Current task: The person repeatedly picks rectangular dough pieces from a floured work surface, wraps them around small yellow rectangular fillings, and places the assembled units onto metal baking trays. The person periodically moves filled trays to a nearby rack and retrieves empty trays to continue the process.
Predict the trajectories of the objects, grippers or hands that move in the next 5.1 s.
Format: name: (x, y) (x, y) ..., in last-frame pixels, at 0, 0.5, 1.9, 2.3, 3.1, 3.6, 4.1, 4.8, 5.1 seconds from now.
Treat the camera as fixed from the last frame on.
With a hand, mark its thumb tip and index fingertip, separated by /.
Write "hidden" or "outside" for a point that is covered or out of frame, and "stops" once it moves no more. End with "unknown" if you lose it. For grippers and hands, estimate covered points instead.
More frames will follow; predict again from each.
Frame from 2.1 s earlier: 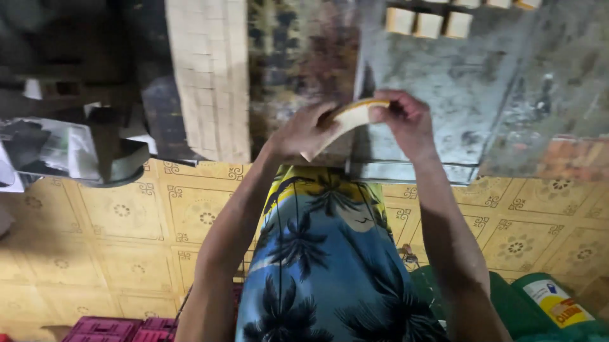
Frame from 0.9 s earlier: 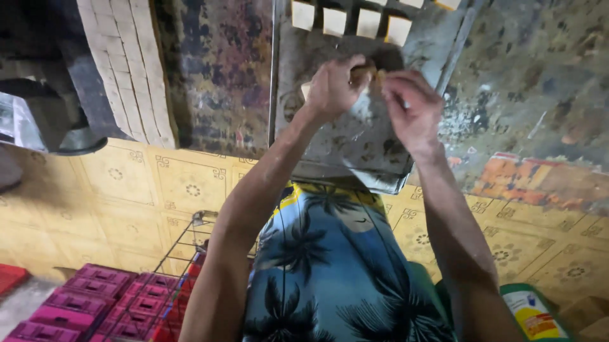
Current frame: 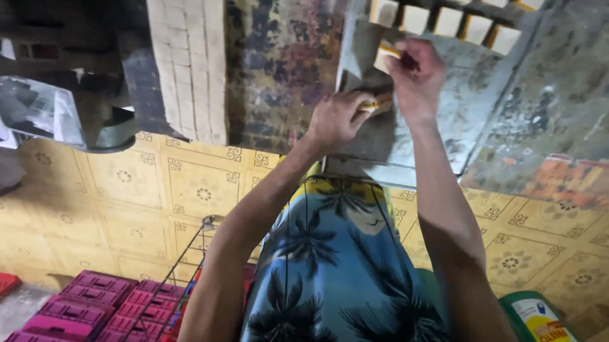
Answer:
filled dough strip: (371, 103) (339, 88) (431, 89) hidden hidden hidden hidden hidden hidden
filled dough strip: hidden hidden hidden hidden hidden outside (212, 1) (278, 82) (356, 94)
square filled dough piece: (387, 57) (372, 50) stops
square filled dough piece: hidden (367, 99) (401, 56) stops
left hand: (368, 110)/(370, 98) (344, 81)/(347, 76) (434, 87)/(425, 79) (428, 74)/(435, 57) outside outside (193, 7)/outside (264, 53)/(265, 37) (350, 99)/(349, 69)
right hand: (389, 55)/(400, 44) (360, 96)/(362, 89) (451, 88)/(446, 76) (471, 69)/(479, 64) outside outside (200, 6)/outside (276, 86)/(283, 68) (373, 106)/(381, 88)

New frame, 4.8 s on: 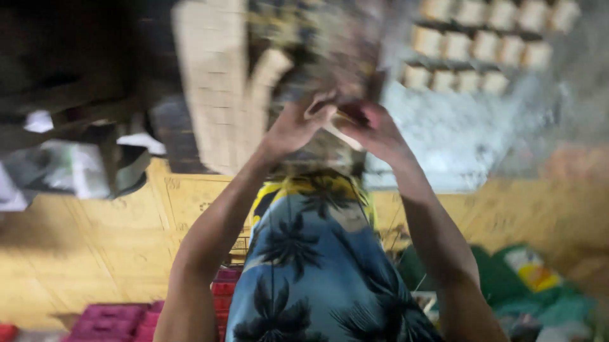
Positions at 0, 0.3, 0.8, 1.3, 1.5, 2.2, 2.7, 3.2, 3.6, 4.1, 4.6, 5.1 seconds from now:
filled dough strip: (341, 126) (413, 127) (448, 128) (440, 145) (388, 133) hidden hidden hidden hidden hidden hidden hidden
filled dough strip: (266, 76) (266, 76) (266, 76) (266, 76) (266, 76) (266, 76) (261, 76) (279, 118) (327, 147) (397, 141) (444, 143) (444, 130)
square filled dough piece: hidden hidden (533, 106) (517, 83) stops
square filled dough piece: hidden hidden hidden hidden (416, 129) (433, 108) stops
left hand: (330, 104)/(325, 85) (409, 133)/(407, 107) (458, 131)/(448, 115) (443, 144)/(441, 138) (391, 133)/(388, 121) (409, 143)/(414, 127) (248, 126)/(233, 104) (263, 129)/(259, 117) (293, 142)/(285, 118) (412, 148)/(403, 135) (451, 150)/(450, 137) (460, 141)/(455, 126)
right hand: (340, 130)/(342, 110) (430, 136)/(437, 120) (565, 114)/(565, 116) (455, 151)/(457, 144) (443, 144)/(441, 134) (448, 134)/(451, 126) (263, 78)/(274, 58) (278, 133)/(271, 112) (315, 162)/(317, 148) (425, 162)/(427, 156) (472, 152)/(476, 141) (506, 120)/(514, 115)

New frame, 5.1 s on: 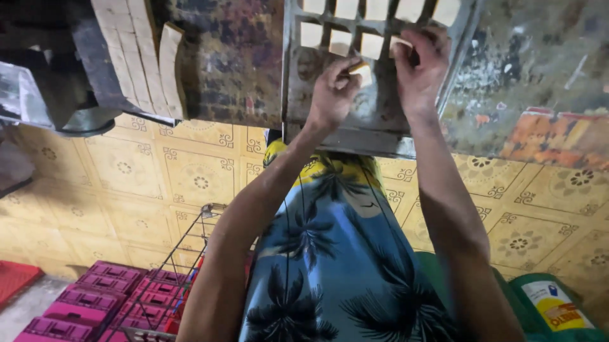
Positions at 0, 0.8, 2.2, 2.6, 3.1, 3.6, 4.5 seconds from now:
filled dough strip: (170, 71) (170, 71) (262, 95) (281, 102) (287, 101) (310, 101) (340, 109)
square filled dough piece: hidden hidden (312, 89) (305, 72) stops
square filled dough piece: hidden hidden hidden hidden hidden (338, 108) (367, 78)
left hand: (361, 77)/(359, 60) (189, 84)/(185, 73) (268, 97)/(263, 77) (287, 105)/(293, 91) (291, 112)/(286, 87) (319, 109)/(317, 93) (348, 99)/(347, 99)
right hand: (405, 47)/(408, 36) (239, 84)/(239, 76) (290, 93)/(298, 80) (295, 109)/(294, 100) (319, 85)/(323, 77) (338, 116)/(337, 111) (380, 104)/(387, 99)

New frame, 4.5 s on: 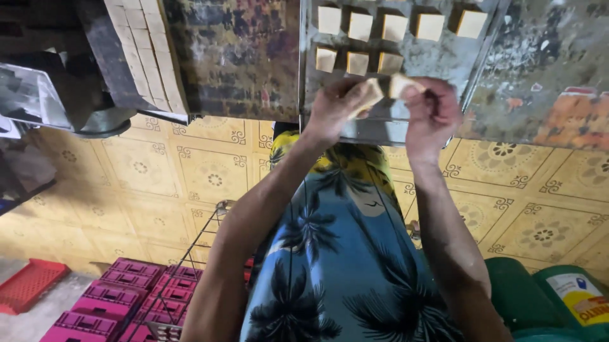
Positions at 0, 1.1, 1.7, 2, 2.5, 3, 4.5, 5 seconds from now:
filled dough strip: (364, 97) (344, 105) hidden hidden hidden hidden hidden hidden
filled dough strip: hidden hidden hidden hidden outside outside (254, 87) (294, 117)
square filled dough piece: (404, 86) (426, 64) stops
left hand: (375, 85)/(372, 85) (343, 98)/(340, 84) (212, 59)/(208, 54) outside outside outside (260, 96)/(260, 78) (299, 120)/(293, 104)
right hand: (410, 89)/(418, 82) (477, 64)/(483, 48) (240, 16)/(228, 1) outside outside outside (276, 104)/(285, 85) (341, 110)/(348, 101)

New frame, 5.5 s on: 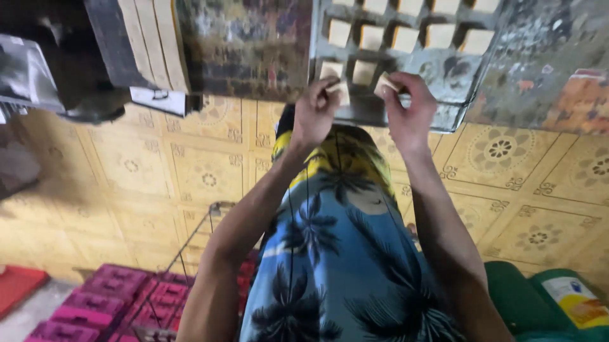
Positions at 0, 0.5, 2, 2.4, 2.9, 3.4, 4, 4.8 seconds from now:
metal baking tray: (404, 43) (404, 43) (404, 43) outside outside (406, 19) (380, 213) (331, 234)
square filled dough piece: (386, 85) (390, 70) (390, 70) (390, 70) hidden hidden hidden hidden
square filled dough piece: hidden hidden (470, 70) (468, 83) hidden hidden hidden hidden
left hand: (341, 88)/(340, 76) (367, 92)/(370, 72) (238, 24)/(248, 8) (313, 72)/(304, 64) (279, 45)/(273, 39) (270, 88)/(259, 70) (354, 188)/(352, 174) (367, 252)/(366, 246)
right hand: (384, 83)/(392, 72) (438, 64)/(439, 58) (471, 67)/(491, 54) (472, 98)/(491, 83) (480, 79)/(479, 78) (444, 188)/(426, 176) (329, 288)/(329, 277) (285, 228)/(281, 224)

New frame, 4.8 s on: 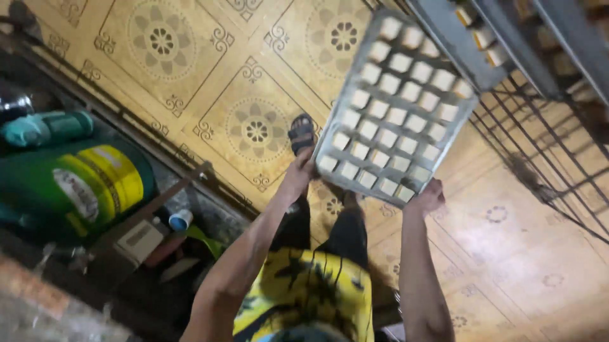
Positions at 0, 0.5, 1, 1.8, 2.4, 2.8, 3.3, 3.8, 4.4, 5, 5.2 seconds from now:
metal baking tray: (395, 109) (419, 88) hidden hidden hidden hidden hidden hidden hidden hidden hidden
left hand: (315, 159)/(317, 151) (361, 65)/(366, 61) (383, 61)/(376, 51) (297, 274)/(294, 266) outside outside outside outside outside outside outside
right hand: (435, 180)/(436, 184) (446, 140)/(448, 131) (442, 134)/(461, 124) (380, 151)/(381, 144) outside outside outside outside outside outside outside

